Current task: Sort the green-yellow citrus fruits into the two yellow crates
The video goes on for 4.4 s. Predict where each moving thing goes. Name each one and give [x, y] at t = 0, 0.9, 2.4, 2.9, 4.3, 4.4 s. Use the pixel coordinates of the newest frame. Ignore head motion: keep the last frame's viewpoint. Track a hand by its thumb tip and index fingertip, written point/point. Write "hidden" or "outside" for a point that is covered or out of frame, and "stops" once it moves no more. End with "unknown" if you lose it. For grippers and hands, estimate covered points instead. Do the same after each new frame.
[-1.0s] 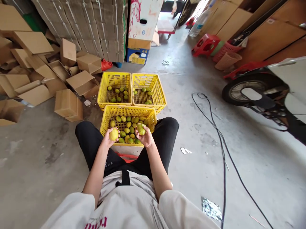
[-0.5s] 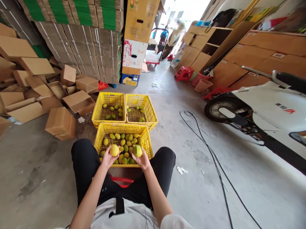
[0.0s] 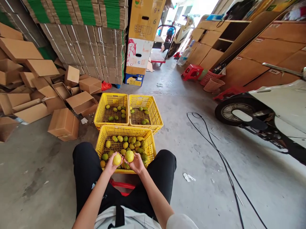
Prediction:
green-yellow citrus fruit: [130, 156] [133, 156] [132, 154] [135, 156] [136, 153] [138, 154]
right hand: [132, 151]/[128, 152] [135, 152]/[132, 151] [135, 153]/[132, 148] [136, 151]/[135, 151] [139, 151]/[137, 150] [140, 150]/[138, 150]

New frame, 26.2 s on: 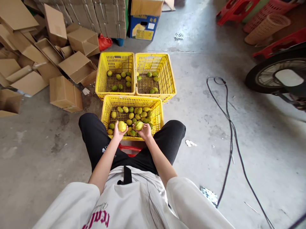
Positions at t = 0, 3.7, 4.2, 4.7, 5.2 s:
yellow citrus fruit: [122, 126] [119, 68] [119, 68] [119, 68] hidden
green-yellow citrus fruit: [139, 126] [156, 84] stops
left hand: [118, 120]/[122, 122] [122, 115]/[123, 115] unknown
right hand: [142, 122]/[141, 122] [132, 135]/[131, 135] unknown

